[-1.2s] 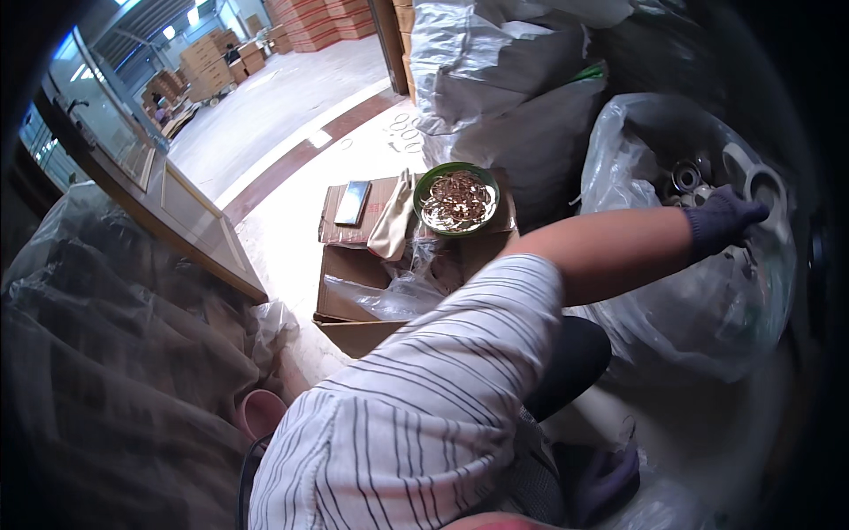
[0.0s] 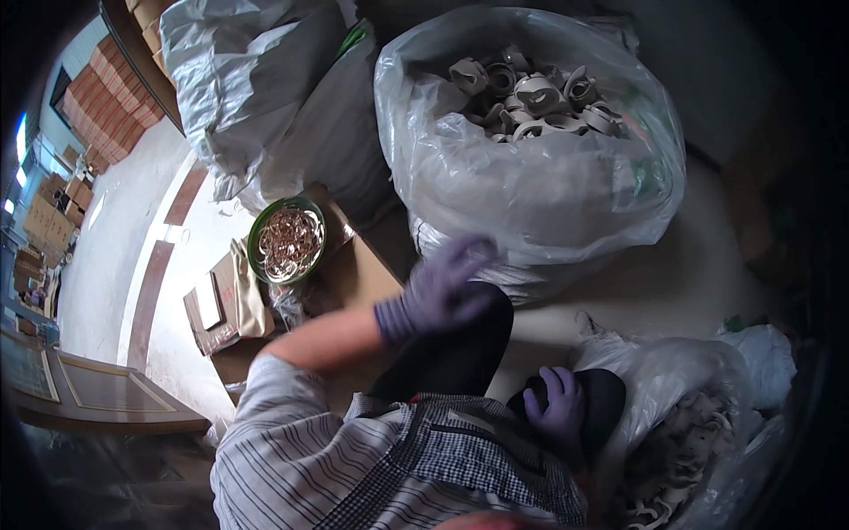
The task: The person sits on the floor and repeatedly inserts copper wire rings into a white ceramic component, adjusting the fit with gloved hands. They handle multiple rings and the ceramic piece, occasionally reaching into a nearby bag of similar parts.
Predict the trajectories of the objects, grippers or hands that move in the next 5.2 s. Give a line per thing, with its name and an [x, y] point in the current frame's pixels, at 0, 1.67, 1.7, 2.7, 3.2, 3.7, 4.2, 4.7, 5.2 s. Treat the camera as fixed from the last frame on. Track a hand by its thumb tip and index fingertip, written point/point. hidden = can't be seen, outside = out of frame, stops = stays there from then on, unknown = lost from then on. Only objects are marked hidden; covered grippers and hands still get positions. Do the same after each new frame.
bunch of copper rings: hidden hidden hidden hidden [322, 344] [335, 335] [347, 299] [515, 380] [598, 467]
left hand: [490, 295]/[499, 255] [276, 389]/[278, 382] [280, 381]/[281, 373] [310, 359]/[307, 353] [314, 360]/[310, 358] [332, 342]/[323, 336] [338, 315]/[334, 300] [502, 396]/[518, 355] [534, 518]/[592, 470]
right hand: [527, 396]/[544, 370] [526, 400]/[534, 379] [526, 399]/[533, 378] [527, 398]/[532, 382] [521, 397]/[530, 379] [520, 397]/[529, 376] [517, 395]/[526, 371] [496, 384]/[543, 343] [621, 424]/[615, 415]

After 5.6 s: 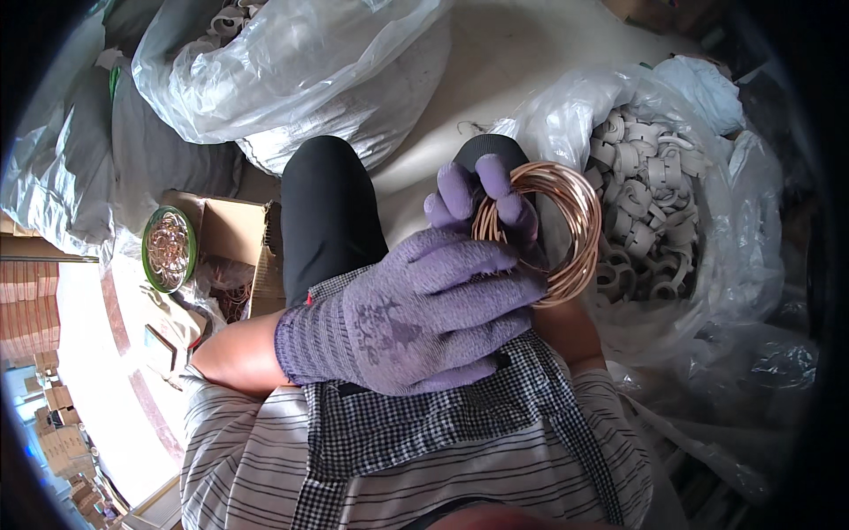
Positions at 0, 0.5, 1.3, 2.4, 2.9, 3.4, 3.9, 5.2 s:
bunch of copper rings: [541, 235] [579, 263] [603, 145] [627, 245] [564, 234] [583, 232] [560, 210] [662, 290]
white round part with handle and spout: hidden hidden [640, 141] [609, 159] [483, 197] [510, 184] [517, 160] [517, 160]
left hand: [483, 371]/[515, 322] [451, 319]/[471, 275] [407, 251]/[421, 227] [583, 181]/[618, 133] [460, 172]/[457, 162] [493, 176]/[495, 141] [518, 179]/[517, 172] [473, 142]/[495, 154]
right hand: [522, 214]/[505, 216] [586, 226]/[563, 212] [609, 134]/[603, 127] [576, 209]/[614, 184] [576, 199]/[562, 196] [576, 194]/[571, 183] [572, 184]/[564, 161] [691, 238]/[674, 258]

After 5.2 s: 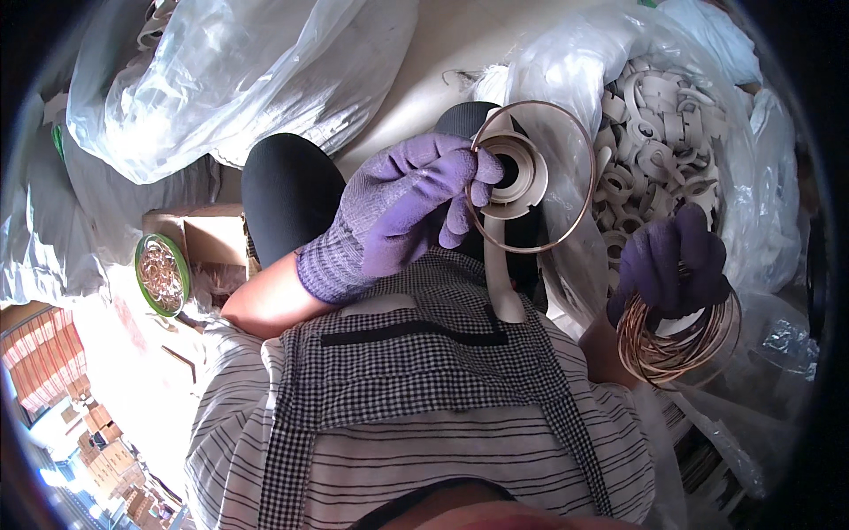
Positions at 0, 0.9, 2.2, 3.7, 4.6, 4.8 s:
bunch of copper rings: [677, 338] [586, 280] [544, 260] [544, 231] [541, 230] [549, 223]
white round part with handle and spout: [507, 180] [507, 180] [513, 181] [497, 164] [489, 161] [489, 162]
single copper ring: [531, 176] [518, 133] [517, 179] [505, 167] [495, 164] [496, 165]
left hand: [442, 162]/[477, 165] [459, 180]/[510, 189] [499, 156]/[506, 125] [478, 172]/[484, 127] [455, 158]/[483, 127] [459, 162]/[480, 129]
right hand: [722, 285]/[697, 296] [591, 216]/[557, 182] [591, 207]/[566, 187] [512, 203]/[535, 134] [523, 203]/[531, 139] [523, 203]/[525, 140]

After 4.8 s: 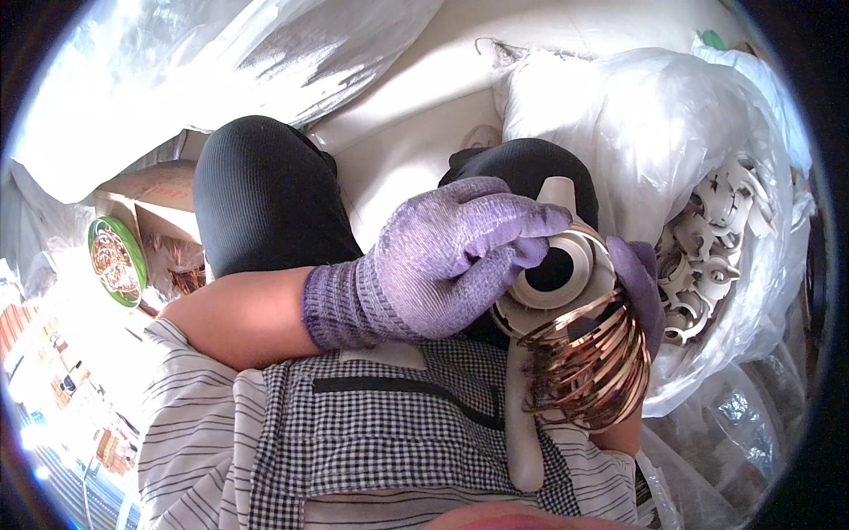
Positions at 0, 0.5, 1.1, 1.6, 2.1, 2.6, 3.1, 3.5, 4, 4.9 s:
bunch of copper rings: [586, 360] [600, 352] [600, 337] [587, 339] [575, 345] [566, 328] [608, 353] [667, 311] [671, 224] [674, 221]
white round part with handle and spout: [550, 274] [553, 274] [559, 272] [556, 271] [553, 269] [544, 260] outside hidden hidden hidden
single copper ring: [553, 268] [557, 267] [558, 255] [553, 255] [546, 252] [539, 237] outside hidden hidden hidden
left hand: [508, 256]/[557, 224] [504, 314]/[565, 209] [502, 297]/[567, 201] [519, 311]/[585, 201] [511, 299]/[572, 202] [515, 281]/[563, 186] outside unknown
right hand: [562, 305]/[600, 240] [581, 286]/[599, 228] [594, 269]/[595, 204] [566, 285]/[596, 205] [554, 292]/[590, 209] [555, 272]/[597, 205] [635, 305]/[627, 283] [677, 305]/[686, 280] [691, 221]/[695, 208] [680, 212]/[674, 199]

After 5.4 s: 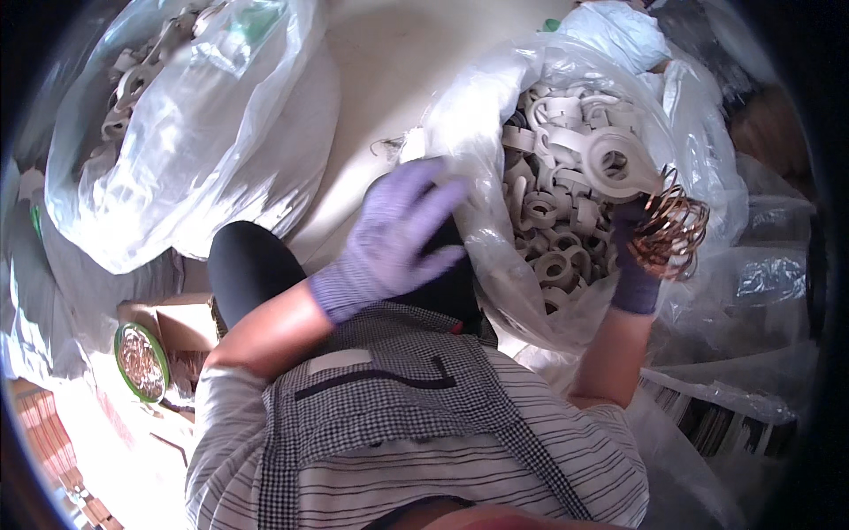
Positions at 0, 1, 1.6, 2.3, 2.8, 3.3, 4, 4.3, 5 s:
bunch of copper rings: [669, 229] [474, 266] [474, 279] [559, 291] [527, 311] [494, 304] [466, 283] [485, 291] [472, 279]
white round part with handle and spout: [613, 163] [411, 237] [411, 237] [411, 237] [411, 237] [411, 237] [411, 237] [426, 243] [416, 231]
single copper ring: hidden [449, 225] [408, 216] [410, 221] [412, 219] [416, 222] [418, 230] [419, 233] [426, 237]
left hand: [451, 249]/[461, 179] [404, 237]/[416, 225] [367, 221]/[385, 208] [359, 212]/[383, 205] [360, 218]/[379, 195] [365, 210]/[394, 199] [431, 228]/[430, 214] [403, 227]/[408, 202] [409, 220]/[413, 197]
right hand: [621, 203]/[639, 180] [477, 208]/[452, 203] [489, 236]/[490, 208] [570, 239]/[575, 258] [524, 279]/[525, 272] [463, 265]/[461, 247] [468, 242]/[459, 224] [490, 239]/[476, 237] [457, 236]/[461, 205]

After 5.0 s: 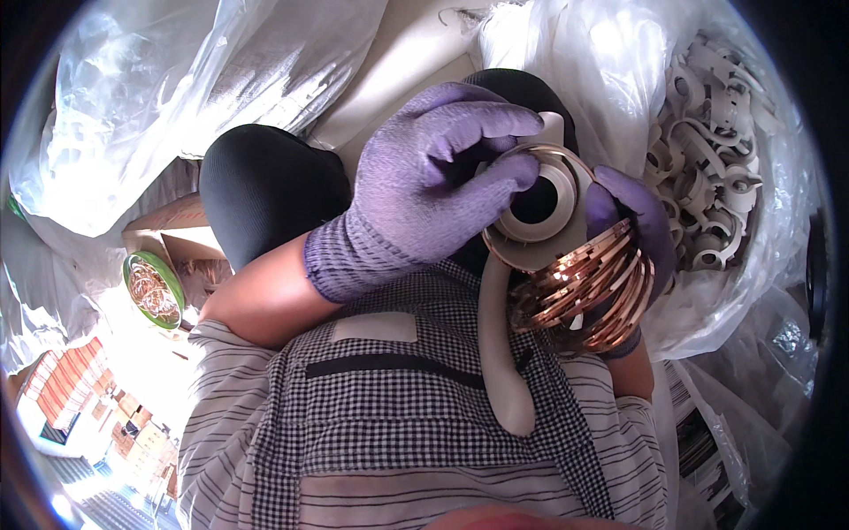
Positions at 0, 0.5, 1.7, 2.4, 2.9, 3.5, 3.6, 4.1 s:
bunch of copper rings: [586, 291] [595, 296] [604, 267] [617, 261] [603, 249] [585, 260] [584, 260] [576, 258]
white round part with handle and spout: [535, 209] [528, 209] [530, 169] [543, 179] [537, 181] [520, 179] [517, 175] [516, 170]
single copper ring: [540, 205] [533, 205] [544, 174] [543, 175] [537, 173] [519, 171] [516, 168] [514, 161]
left hand: [520, 172]/[535, 136] [500, 179]/[526, 144] [501, 166]/[515, 121] [515, 244]/[533, 117] [521, 240]/[541, 106] [521, 227]/[538, 124] [515, 222]/[532, 118] [516, 215]/[528, 108]
right hand: [583, 213]/[600, 166] [553, 229]/[570, 172] [570, 183]/[576, 136] [578, 225]/[575, 131] [557, 217]/[564, 117] [540, 212]/[542, 108] [538, 212]/[540, 107] [544, 190]/[557, 96]

